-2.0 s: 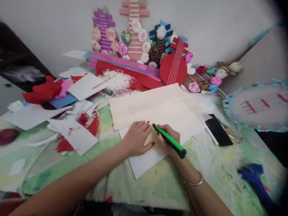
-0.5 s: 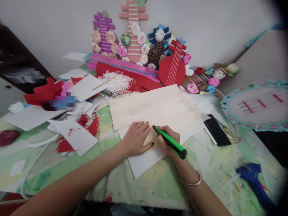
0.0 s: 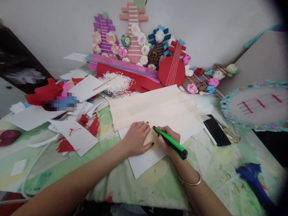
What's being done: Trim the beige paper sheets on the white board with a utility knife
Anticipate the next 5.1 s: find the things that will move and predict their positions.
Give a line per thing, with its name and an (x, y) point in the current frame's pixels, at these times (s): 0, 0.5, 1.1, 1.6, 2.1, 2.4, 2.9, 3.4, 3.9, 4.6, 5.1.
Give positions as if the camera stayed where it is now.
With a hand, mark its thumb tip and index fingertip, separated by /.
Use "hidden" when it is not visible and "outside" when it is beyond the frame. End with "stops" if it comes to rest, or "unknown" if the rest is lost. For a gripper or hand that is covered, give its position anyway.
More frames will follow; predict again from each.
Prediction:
green and black utility knife: (170, 142) (169, 142) (171, 142) (171, 143) (172, 146) (173, 146) (174, 147) (174, 147) (178, 146) (178, 149) (177, 151)
right hand: (160, 136)/(159, 131) (160, 136)/(159, 132) (161, 137)/(160, 133) (162, 137)/(160, 134) (162, 138)/(160, 135) (162, 139)/(161, 136) (163, 139)/(161, 137) (163, 139)/(161, 137) (167, 138)/(164, 134) (166, 142)/(164, 134) (165, 143)/(161, 135)

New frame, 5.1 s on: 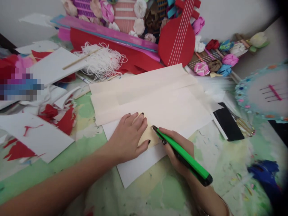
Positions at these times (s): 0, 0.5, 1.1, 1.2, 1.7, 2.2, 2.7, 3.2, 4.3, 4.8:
green and black utility knife: (181, 154) (180, 153) (180, 157) (180, 158) (180, 159) (179, 161) (181, 163) (181, 163) (183, 168) (183, 168)
right hand: (165, 142)/(159, 131) (164, 141)/(159, 129) (165, 143)/(158, 133) (165, 144)/(159, 132) (165, 146)/(159, 133) (166, 146)/(159, 136) (166, 147)/(160, 137) (167, 148)/(161, 139) (168, 151)/(161, 141) (169, 152)/(161, 142)

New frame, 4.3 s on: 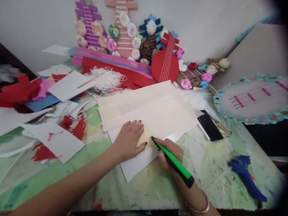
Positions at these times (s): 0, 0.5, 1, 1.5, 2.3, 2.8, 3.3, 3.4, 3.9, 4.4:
green and black utility knife: (171, 160) (172, 160) (174, 162) (175, 164) (176, 167) (178, 169) (179, 168) (178, 168) (181, 150) (180, 147)
right hand: (161, 148)/(155, 141) (161, 149)/(155, 142) (162, 150)/(156, 144) (163, 152)/(158, 146) (164, 154)/(159, 148) (165, 155)/(159, 149) (166, 156)/(159, 150) (165, 155)/(160, 149) (170, 142)/(167, 133) (168, 141)/(165, 133)

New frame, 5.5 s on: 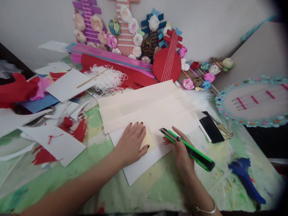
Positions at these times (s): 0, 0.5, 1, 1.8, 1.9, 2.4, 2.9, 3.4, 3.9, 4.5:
green and black utility knife: (186, 148) (169, 114) (150, 114) (147, 115) (147, 115) (147, 116) (149, 115) (149, 115) stops
right hand: (176, 136)/(173, 128) (156, 112)/(155, 105) (137, 116)/(140, 118) (134, 118)/(138, 120) (134, 118)/(138, 120) (135, 119)/(138, 120) (136, 117)/(140, 120) stops

